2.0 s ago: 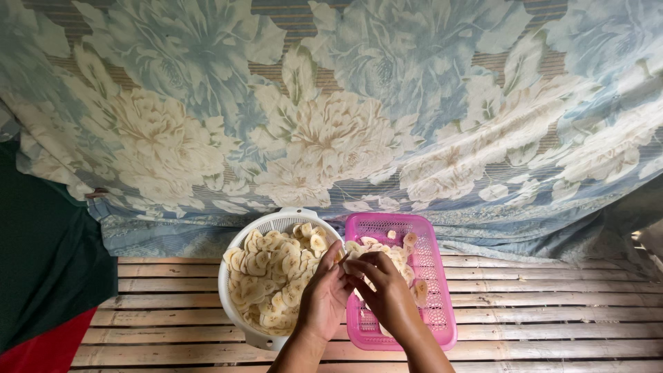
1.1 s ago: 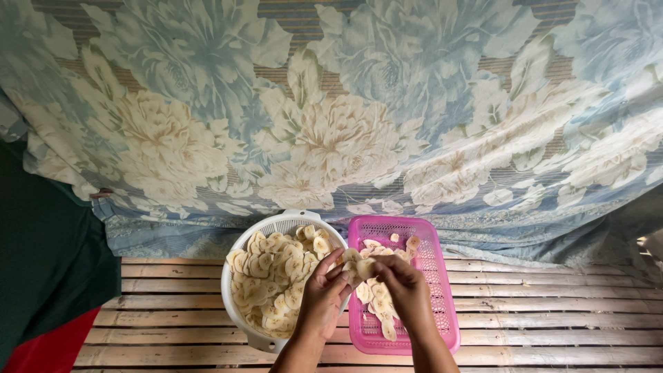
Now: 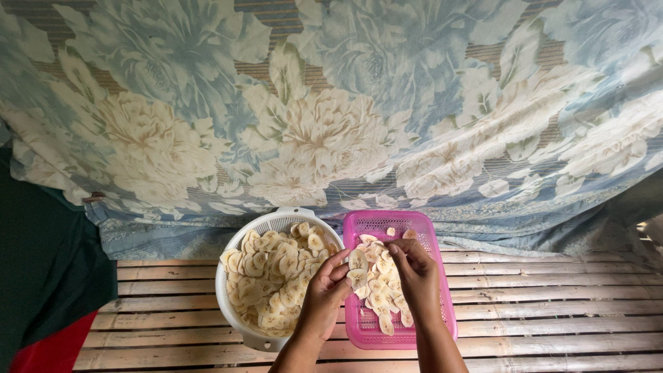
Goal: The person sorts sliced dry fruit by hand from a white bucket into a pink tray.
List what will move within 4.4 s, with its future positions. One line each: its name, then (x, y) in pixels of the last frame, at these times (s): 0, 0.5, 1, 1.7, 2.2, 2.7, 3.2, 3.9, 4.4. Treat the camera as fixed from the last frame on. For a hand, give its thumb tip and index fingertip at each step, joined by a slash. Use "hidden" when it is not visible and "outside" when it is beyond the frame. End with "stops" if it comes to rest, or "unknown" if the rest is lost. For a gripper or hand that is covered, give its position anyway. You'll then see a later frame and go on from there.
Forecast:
bunch of banana slices: hidden hidden hidden hidden (284, 253) (299, 248) (312, 266) (329, 263) (333, 269)
left hand: (350, 281)/(349, 252) (357, 280)/(352, 254) (364, 277)/(358, 253) (292, 264)/(293, 240) (287, 261)/(292, 246) (290, 249)/(295, 237) (306, 258)/(310, 253) (317, 264)/(326, 255) (313, 262)/(326, 254)
right hand: (391, 247)/(386, 247) (379, 253)/(375, 247) (371, 274)/(372, 261) (407, 255)/(407, 251) (389, 260)/(389, 258) (325, 263)/(323, 246) (322, 277)/(320, 256) (330, 275)/(341, 269) (344, 269)/(345, 267)

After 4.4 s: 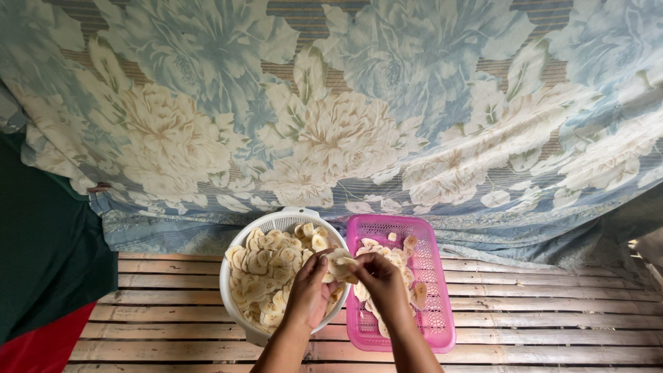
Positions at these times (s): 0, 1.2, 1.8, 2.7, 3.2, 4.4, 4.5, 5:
bunch of banana slices: (341, 265) (344, 266) (354, 269) (346, 268) (352, 265) (347, 263) (348, 261) (341, 257)
left hand: (322, 257)/(334, 251) (344, 265)/(346, 254) (345, 264)/(346, 258) (344, 260)/(343, 258) (346, 257)/(347, 250) (352, 269)/(348, 243) (351, 266)/(346, 241) (344, 271)/(342, 236)
right hand: (352, 266)/(353, 264) (357, 261)/(354, 257) (372, 260)/(370, 255) (402, 230)/(401, 221) (398, 239)/(393, 236) (402, 241)/(401, 227) (408, 241)/(407, 226) (381, 259)/(379, 247)

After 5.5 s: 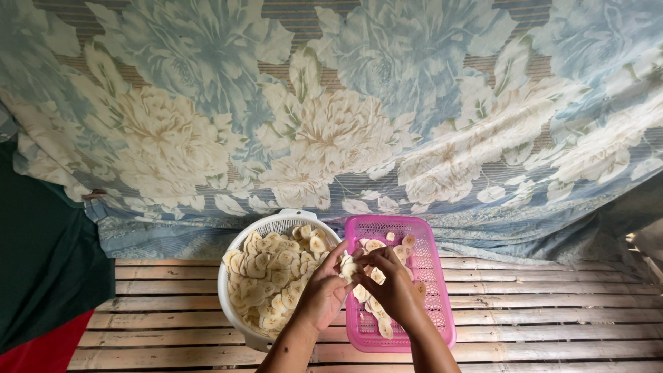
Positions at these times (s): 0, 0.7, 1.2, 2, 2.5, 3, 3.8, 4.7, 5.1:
left hand: (344, 281)/(349, 241) (349, 272)/(347, 242) (342, 268)/(344, 244) (354, 276)/(345, 238) (340, 265)/(346, 239) (347, 272)/(357, 244) (345, 265)/(355, 239) (375, 277)/(358, 239) (320, 241)/(298, 215)
right hand: (357, 279)/(360, 263) (354, 284)/(360, 273) (358, 291)/(360, 283) (391, 271)/(389, 263) (392, 267)/(394, 261) (355, 289)/(361, 277) (384, 266)/(384, 261) (375, 276)/(376, 271) (422, 259)/(420, 252)

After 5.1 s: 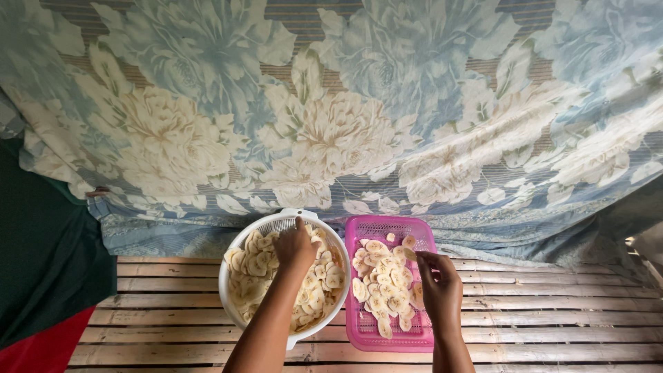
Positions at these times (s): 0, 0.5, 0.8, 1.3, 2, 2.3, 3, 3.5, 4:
bunch of banana slices: (311, 237) (312, 233) (312, 245) (340, 255) (341, 255) (343, 254) (344, 259) (349, 261) (349, 271)
left hand: (319, 243)/(296, 218) (318, 239)/(299, 218) (306, 243)/(308, 240) (333, 261)/(344, 255) (323, 258)/(338, 249) (332, 260)/(344, 254) (338, 266)/(352, 259) (337, 263)/(356, 256) (355, 278)/(360, 274)
right hand: (419, 260)/(417, 253) (411, 261)/(409, 256) (358, 268)/(356, 262) (342, 272)/(351, 261) (389, 254)/(389, 248) (356, 270)/(359, 256) (360, 269)/(363, 254) (379, 257)/(373, 243) (373, 258)/(369, 260)

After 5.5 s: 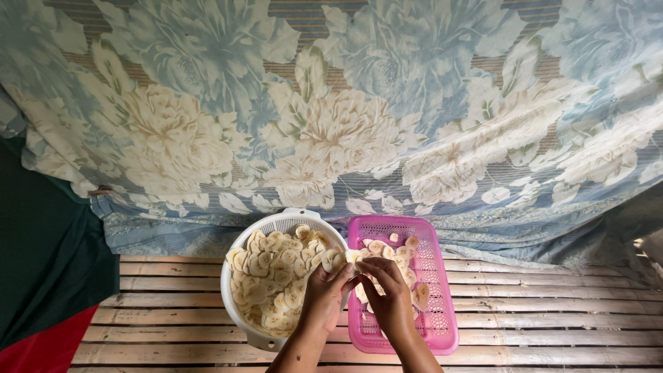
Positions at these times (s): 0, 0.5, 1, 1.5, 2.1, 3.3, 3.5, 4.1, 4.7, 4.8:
bunch of banana slices: (340, 260) (343, 263) (340, 261) (335, 261) (345, 259) (351, 267) (351, 269) (355, 268) (370, 273) (373, 273)
left hand: (348, 266)/(349, 258) (342, 267)/(344, 259) (357, 277)/(354, 261) (354, 274)/(351, 260) (353, 273)/(353, 251) (350, 266)/(356, 263) (349, 268)/(356, 266) (350, 264)/(359, 259) (378, 282)/(375, 277) (366, 280)/(367, 267)
right hand: (361, 279)/(360, 263) (395, 253)/(392, 248) (366, 277)/(360, 263) (403, 248)/(402, 237) (401, 259)/(396, 257) (373, 280)/(369, 270) (377, 281)/(374, 273) (372, 275)/(372, 264) (377, 275)/(378, 262) (386, 270)/(383, 263)

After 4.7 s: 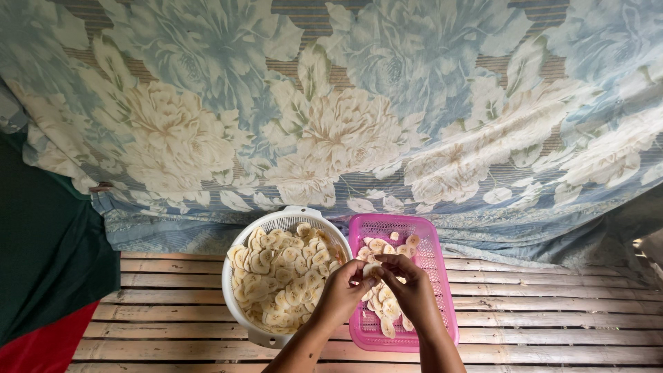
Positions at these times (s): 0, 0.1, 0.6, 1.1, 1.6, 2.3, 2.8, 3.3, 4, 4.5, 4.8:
bunch of banana slices: hidden hidden (259, 240) (257, 240) (291, 247) (324, 252) (336, 252) (346, 261) (344, 262) (347, 261) (351, 269)
left hand: (379, 278)/(376, 273) (367, 276)/(367, 264) (270, 255)/(273, 245) (267, 256)/(264, 250) (273, 237)/(285, 234) (314, 251)/(308, 233) (339, 262)/(332, 237) (336, 263)/(335, 243) (329, 259)/(335, 244) (345, 273)/(339, 239) (351, 279)/(348, 248)
right hand: (378, 272)/(378, 259) (387, 267)/(384, 259) (401, 262)/(399, 261) (378, 270)/(377, 270) (346, 272)/(344, 264) (382, 253)/(382, 242) (344, 270)/(344, 252) (368, 260)/(363, 245) (384, 248)/(378, 246) (362, 268)/(358, 247) (365, 263)/(359, 250)

